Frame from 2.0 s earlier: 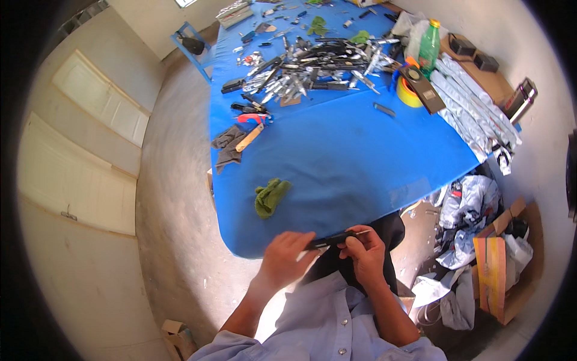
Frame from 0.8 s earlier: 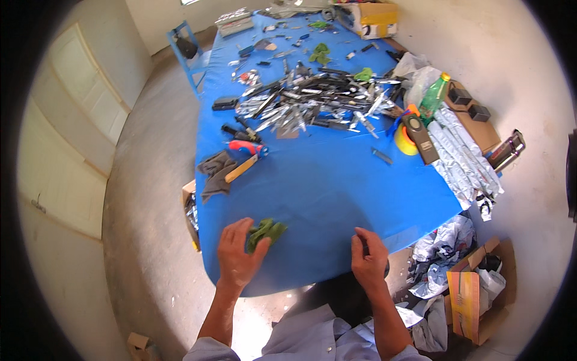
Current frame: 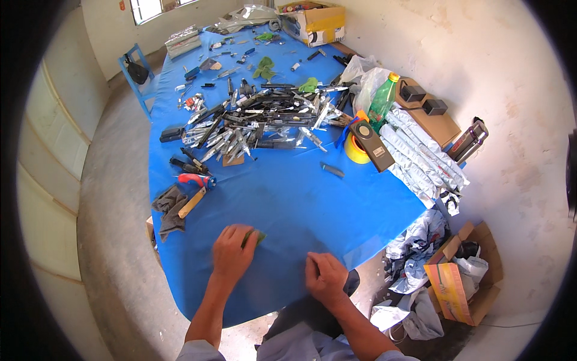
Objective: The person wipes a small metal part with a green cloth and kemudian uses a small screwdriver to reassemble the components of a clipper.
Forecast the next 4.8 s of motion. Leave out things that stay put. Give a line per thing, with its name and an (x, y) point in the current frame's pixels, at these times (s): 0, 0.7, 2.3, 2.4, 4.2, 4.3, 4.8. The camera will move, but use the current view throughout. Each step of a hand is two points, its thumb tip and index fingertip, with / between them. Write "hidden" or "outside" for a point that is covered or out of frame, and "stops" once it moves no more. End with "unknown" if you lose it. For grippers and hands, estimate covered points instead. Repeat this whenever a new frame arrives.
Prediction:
green cloth: (252, 237) (259, 222) (270, 219) (270, 219) (258, 220) stops
silver metal tool in plastic wrap: hidden hidden (246, 141) (245, 141) (313, 236) stops
black screwdriver-like tool: hidden hidden (241, 122) (240, 122) (266, 157) stops
left hand: (253, 234)/(250, 232) (266, 217)/(261, 216) (274, 218)/(268, 217) (274, 219)/(268, 217) (266, 215)/(261, 214) stops
right hand: (309, 259)/(309, 256) (316, 259)/(315, 256) (249, 151)/(254, 143) (248, 151)/(254, 144) (313, 244)/(311, 229) stops

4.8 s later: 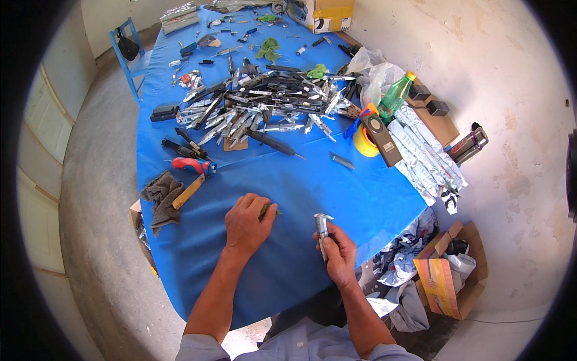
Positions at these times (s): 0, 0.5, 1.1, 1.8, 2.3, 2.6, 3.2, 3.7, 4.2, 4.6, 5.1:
green cloth: (265, 211) (265, 211) (260, 211) (260, 222) stops
silver metal tool in plastic wrap: (322, 231) (326, 232) (328, 235) (328, 293) (320, 311) (312, 312) (306, 309) (307, 310) (304, 312) stops
left hand: (272, 206)/(267, 205) (271, 206)/(267, 205) (267, 206)/(261, 204) (311, 291)/(314, 277) (316, 313)/(322, 312) (307, 312)/(313, 312) (297, 309)/(301, 305) (302, 312)/(305, 307) (295, 310)/(299, 311) stops
right hand: (325, 238)/(319, 222) (331, 239)/(320, 224) (329, 238)/(317, 229) (335, 296)/(318, 295) (320, 313)/(312, 319) (312, 313)/(303, 318) (310, 312)/(299, 312) (311, 312)/(301, 315) (310, 312)/(303, 319) stops

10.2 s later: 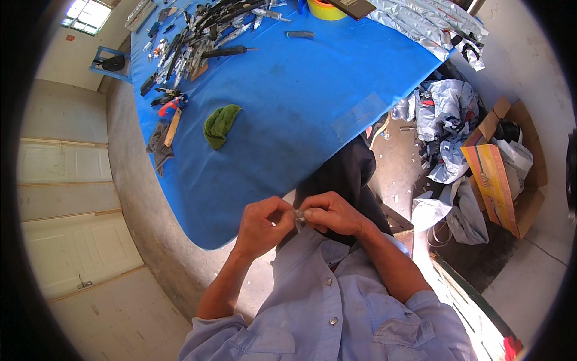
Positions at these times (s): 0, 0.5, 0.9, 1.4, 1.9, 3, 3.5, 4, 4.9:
left hand: (289, 212)/(288, 213) (275, 214)/(276, 215) (273, 235)/(274, 235) (289, 229)/(290, 218) (289, 227)/(291, 222) (283, 222)/(284, 222) (271, 223)/(271, 225) (279, 224)/(280, 218) (280, 221)/(277, 224)
right hand: (304, 213)/(301, 222) (314, 209)/(307, 216) (314, 215)/(306, 220) (307, 227)/(302, 224) (302, 229)/(298, 223) (297, 226)/(295, 218) (295, 228)/(296, 216) (294, 226)/(298, 213) (291, 223)/(300, 214)

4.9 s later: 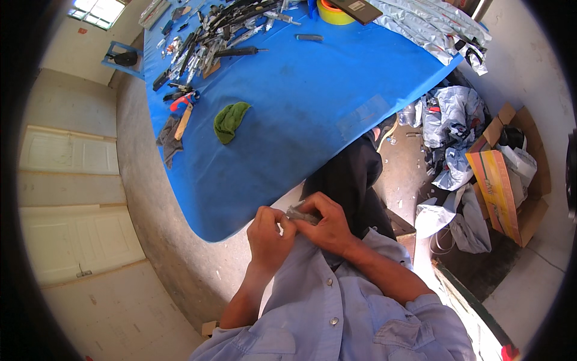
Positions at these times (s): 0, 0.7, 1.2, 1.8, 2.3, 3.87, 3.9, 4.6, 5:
silver metal tool in plastic wrap: (303, 217) (305, 213) (305, 212) (307, 202) (313, 198) (311, 210) (313, 211) (307, 211) (310, 219)
left hand: (284, 217)/(281, 219) (288, 216)/(287, 209) (286, 215)/(286, 214) (283, 221)/(280, 225) (279, 231)/(283, 221) (296, 210)/(305, 224) (296, 210)/(305, 225) (289, 212)/(304, 228) (294, 217)/(311, 236)
right hand: (295, 220)/(304, 211) (296, 217)/(307, 208) (298, 216)/(307, 208) (305, 208)/(306, 200) (319, 196)/(307, 197) (311, 218)/(303, 207) (311, 219)/(303, 206) (305, 220)/(299, 208) (306, 226)/(298, 210)

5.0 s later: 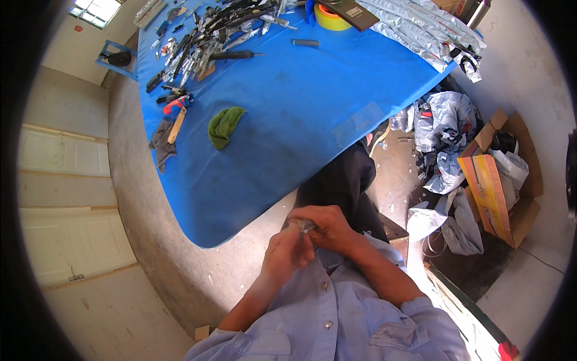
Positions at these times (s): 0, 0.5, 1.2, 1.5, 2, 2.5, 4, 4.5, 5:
silver metal tool in plastic wrap: (304, 225) (302, 235) (299, 232) (288, 218) (284, 211) (288, 214) (291, 215) (290, 208) (290, 219)
left hand: (288, 223)/(306, 241) (293, 236)/(295, 258) (288, 234)/(287, 254) (278, 221)/(282, 224) (292, 212)/(298, 207) (295, 215)/(303, 209) (300, 215)/(311, 213) (300, 212)/(307, 209) (285, 221)/(291, 207)
right hand: (300, 231)/(292, 216) (302, 229)/(294, 222) (300, 231)/(297, 222) (291, 231)/(288, 217) (288, 229)/(285, 210) (291, 231)/(293, 222) (296, 230)/(298, 223) (294, 226)/(292, 214) (296, 235)/(288, 211)

